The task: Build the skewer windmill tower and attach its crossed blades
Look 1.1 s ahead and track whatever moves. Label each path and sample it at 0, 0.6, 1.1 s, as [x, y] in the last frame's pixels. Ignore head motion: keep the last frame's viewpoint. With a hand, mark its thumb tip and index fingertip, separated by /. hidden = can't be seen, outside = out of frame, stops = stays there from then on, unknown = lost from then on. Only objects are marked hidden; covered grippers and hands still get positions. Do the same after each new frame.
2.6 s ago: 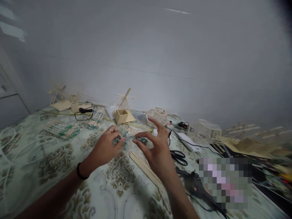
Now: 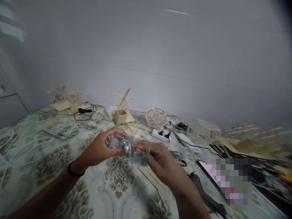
bunch of clear plastic wrappers with green print: [128, 147] [118, 119] [112, 120]
left hand: [125, 149]/[125, 138] [114, 124]/[109, 124] [105, 119]/[99, 115]
right hand: [136, 149]/[127, 149] [111, 152]/[113, 147] [143, 138]/[141, 134]

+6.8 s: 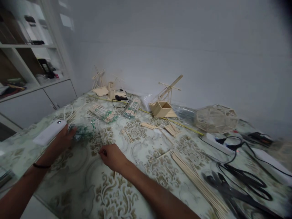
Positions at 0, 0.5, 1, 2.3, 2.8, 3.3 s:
bunch of clear plastic wrappers with green print: hidden hidden [84, 142] [84, 126] [78, 120] [80, 121]
right hand: [103, 155]/[98, 155] [108, 160]/[101, 161] [111, 157]/[105, 157] [94, 143]/[90, 141] [116, 152]/[111, 151] [93, 153]/[89, 152]

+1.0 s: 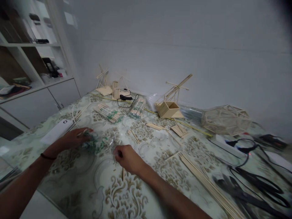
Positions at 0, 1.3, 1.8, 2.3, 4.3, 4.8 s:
bunch of clear plastic wrappers with green print: [95, 144] [92, 126] [85, 119] [88, 121] [103, 130] [97, 128]
left hand: [91, 136]/[90, 131] [89, 122]/[90, 118] [82, 121]/[88, 118] [84, 124]/[90, 119] [99, 128]/[99, 122] [107, 131]/[111, 123]
right hand: [119, 158]/[113, 158] [101, 143]/[96, 141] [124, 153]/[118, 151] [100, 153]/[97, 152] [158, 137]/[152, 129] [143, 126]/[137, 122]

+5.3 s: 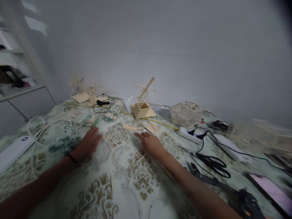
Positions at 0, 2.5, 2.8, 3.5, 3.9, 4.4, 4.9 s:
bundle of long bare bamboo skewers: [167, 172] hidden [118, 180] [75, 157] [78, 165] [86, 153] [64, 147]

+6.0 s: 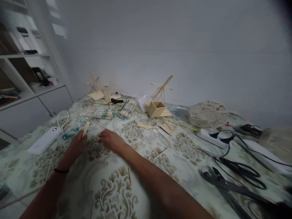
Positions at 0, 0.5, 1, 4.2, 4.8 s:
bunch of clear plastic wrappers with green print: [73, 132] [73, 132] [73, 132] [81, 120] [117, 132]
bundle of long bare bamboo skewers: [83, 135] [84, 135] [79, 134] [96, 144] [96, 144]
left hand: [86, 135]/[87, 133] [86, 135]/[88, 137] [81, 134]/[82, 136] [90, 131]/[77, 117] [116, 141]/[112, 127]
right hand: [101, 144]/[99, 145] [109, 141]/[106, 144] [91, 133]/[88, 136] [174, 146]/[167, 142] [172, 156]/[164, 152]

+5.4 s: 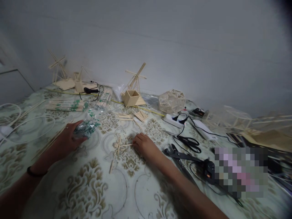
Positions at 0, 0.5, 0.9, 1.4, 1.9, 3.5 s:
bunch of clear plastic wrappers with green print: [87, 127] [88, 128] [87, 126] [86, 128] hidden [92, 130]
single short bamboo stick: [127, 145] [142, 123] [143, 127] [146, 128] stops
black power plug with cord: [175, 118] [175, 118] [175, 118] [175, 118] [175, 118] [227, 135]
right hand: [134, 143]/[133, 144] [151, 130]/[149, 130] [149, 140]/[150, 140] [151, 152]/[149, 145] [190, 162]/[188, 151] [213, 135]/[217, 143]

